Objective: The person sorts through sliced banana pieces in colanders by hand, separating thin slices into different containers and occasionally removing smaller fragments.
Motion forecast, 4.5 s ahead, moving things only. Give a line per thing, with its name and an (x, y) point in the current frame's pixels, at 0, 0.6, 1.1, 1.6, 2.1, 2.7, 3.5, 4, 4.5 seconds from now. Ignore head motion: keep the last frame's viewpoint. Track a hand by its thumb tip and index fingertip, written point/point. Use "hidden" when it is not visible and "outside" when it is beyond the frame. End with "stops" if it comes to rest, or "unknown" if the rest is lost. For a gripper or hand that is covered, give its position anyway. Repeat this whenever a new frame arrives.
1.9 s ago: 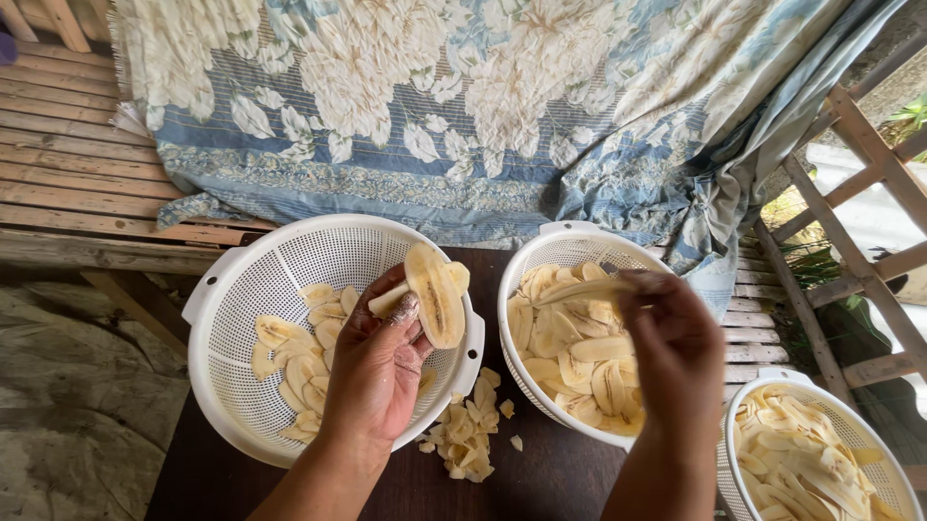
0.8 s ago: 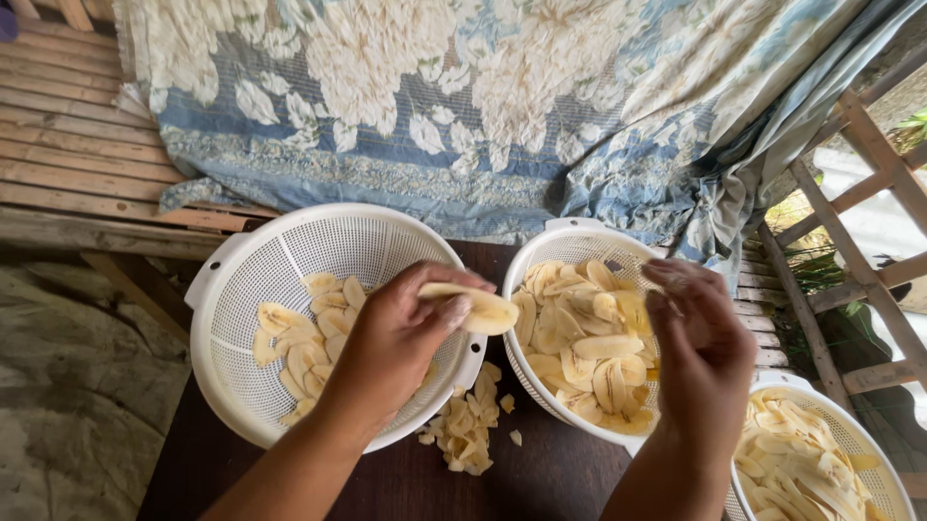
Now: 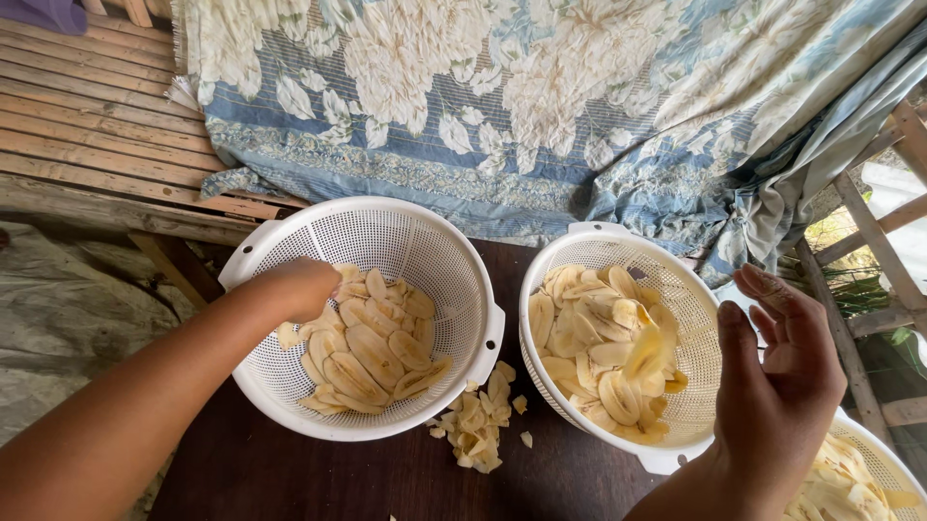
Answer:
thin banana slices stuck together: hidden hidden (438, 305) (483, 307) (502, 309) (469, 293) (483, 372) (475, 370) (468, 286)
left hand: (317, 305)/(339, 293) (307, 291)/(314, 290) (421, 301)/(422, 293) (479, 302)/(476, 297) (494, 318)/(496, 301) (465, 293)/(470, 284) (494, 352)/(510, 342) (478, 353)/(494, 346) (467, 268)/(473, 272)
right hand: (726, 314)/(751, 276) (586, 327)/(587, 304) (493, 346)/(496, 302) (510, 342)/(514, 313) (515, 339)/(521, 304) (567, 337)/(560, 322) (515, 375)/(513, 325) (556, 340)/(545, 327) (544, 404)/(535, 389)

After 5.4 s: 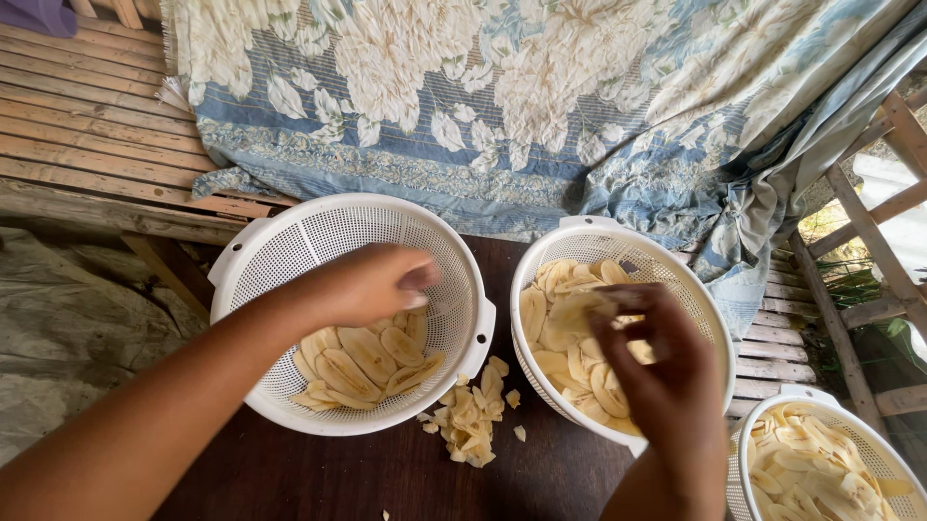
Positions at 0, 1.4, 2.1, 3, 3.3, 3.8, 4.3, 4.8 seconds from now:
bunch of long banana slices: hidden (335, 286) (471, 288) (456, 269) (473, 279) (483, 325) (460, 308) (478, 332)
left hand: (425, 304)/(432, 290) (331, 287)/(337, 268) (474, 302)/(474, 267) (445, 275)/(446, 240) (468, 301)/(474, 246) (480, 317)/(486, 309) (456, 305)/(464, 298) (486, 330)/(493, 306)
right hand: (596, 321)/(602, 305) (565, 324)/(567, 296) (493, 315)/(493, 280) (491, 339)/(490, 312) (525, 318)/(525, 302) (534, 328)/(535, 315) (690, 287)/(705, 257) (563, 318)/(561, 298)

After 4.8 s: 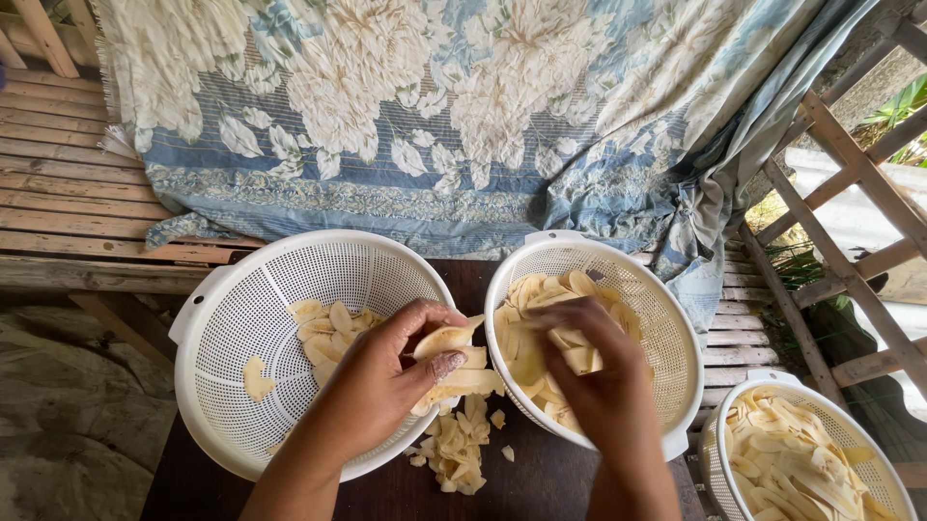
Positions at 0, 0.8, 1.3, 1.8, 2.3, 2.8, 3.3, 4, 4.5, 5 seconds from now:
bunch of long banana slices: (455, 363) (488, 378) (441, 327) (456, 326) (451, 329) (462, 349) (457, 357) (531, 349) hidden hidden
left hand: (462, 361)/(467, 336) (485, 391)/(479, 342) (423, 313)/(426, 270) (437, 324)/(438, 264) (435, 322)/(428, 258) (452, 350)/(453, 275) (449, 349)/(443, 274) (520, 361)/(524, 289) (326, 323)/(294, 308) (324, 326)/(285, 332)
right hand: (536, 340)/(531, 322) (516, 365)/(508, 329) (453, 394)/(456, 354) (475, 380)/(460, 355) (465, 391)/(452, 360) (470, 370)/(475, 340) (477, 388)/(478, 358) (546, 371)/(553, 342) (655, 331)/(659, 308) (650, 334)/(654, 311)

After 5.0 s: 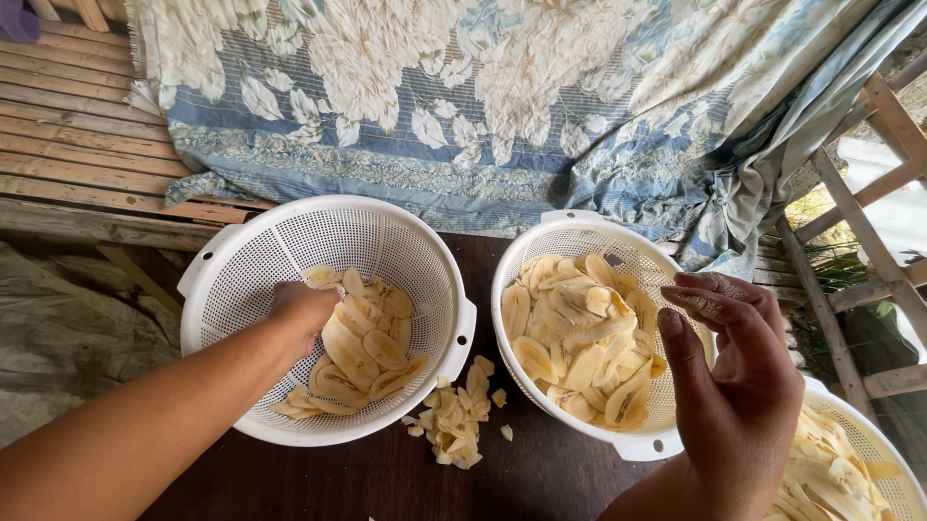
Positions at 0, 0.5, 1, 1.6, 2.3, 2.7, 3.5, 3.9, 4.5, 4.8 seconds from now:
clump of small banana slices: hidden (352, 278) (348, 261) (445, 279) (550, 324) (586, 315) (563, 289) (557, 271) (527, 259) (557, 273)
left hand: (338, 292)/(301, 295) (372, 291)/(366, 281) (343, 267)/(346, 247) (454, 301)/(472, 289) (546, 335)/(544, 295) (579, 351)/(587, 310) (546, 329)/(546, 268) (526, 295)/(542, 253) (507, 274)/(521, 257) (547, 309)/(554, 270)
right hand: (667, 319)/(674, 294) (625, 319)/(630, 295) (550, 329)/(551, 305) (483, 327)/(477, 279) (622, 297)/(617, 271) (621, 302)/(612, 287) (538, 304)/(563, 262) (628, 290)/(628, 265) (625, 292)/(627, 268) (559, 299)/(569, 258)

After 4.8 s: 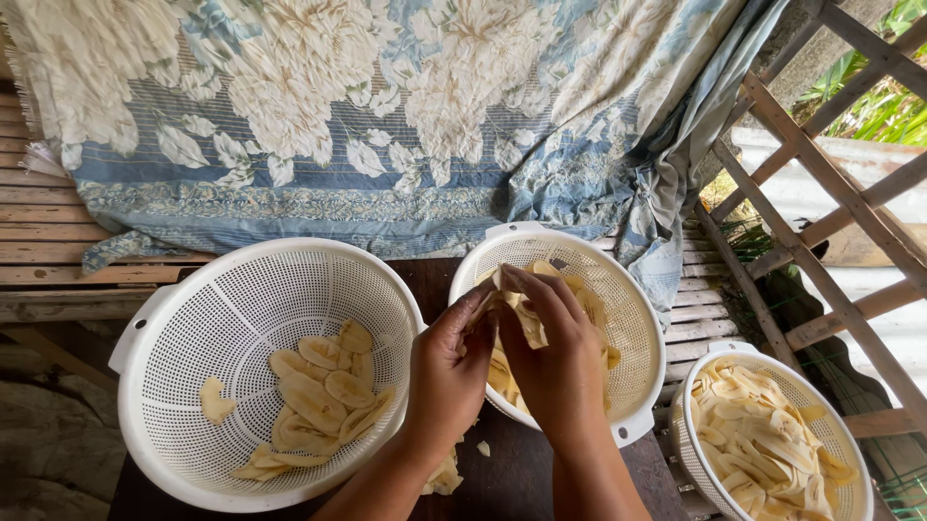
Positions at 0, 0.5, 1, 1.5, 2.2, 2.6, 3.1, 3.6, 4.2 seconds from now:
clump of small banana slices: (500, 287) (474, 289) (475, 289) (487, 296) (471, 287) (480, 293) (492, 300) (473, 283) (486, 291)
left hand: (496, 323)/(498, 284) (464, 297)/(484, 279) (458, 301)/(471, 266) (469, 309)/(483, 281) (470, 302)/(476, 271) (475, 332)/(478, 268) (469, 298)/(474, 281) (465, 300)/(459, 273) (473, 306)/(466, 274)
right hand: (505, 311)/(509, 271) (577, 291)/(574, 267) (499, 325)/(502, 295) (494, 342)/(506, 306) (534, 311)/(526, 291) (515, 319)/(510, 297) (535, 318)/(532, 301) (552, 326)/(545, 311) (496, 322)/(510, 300)

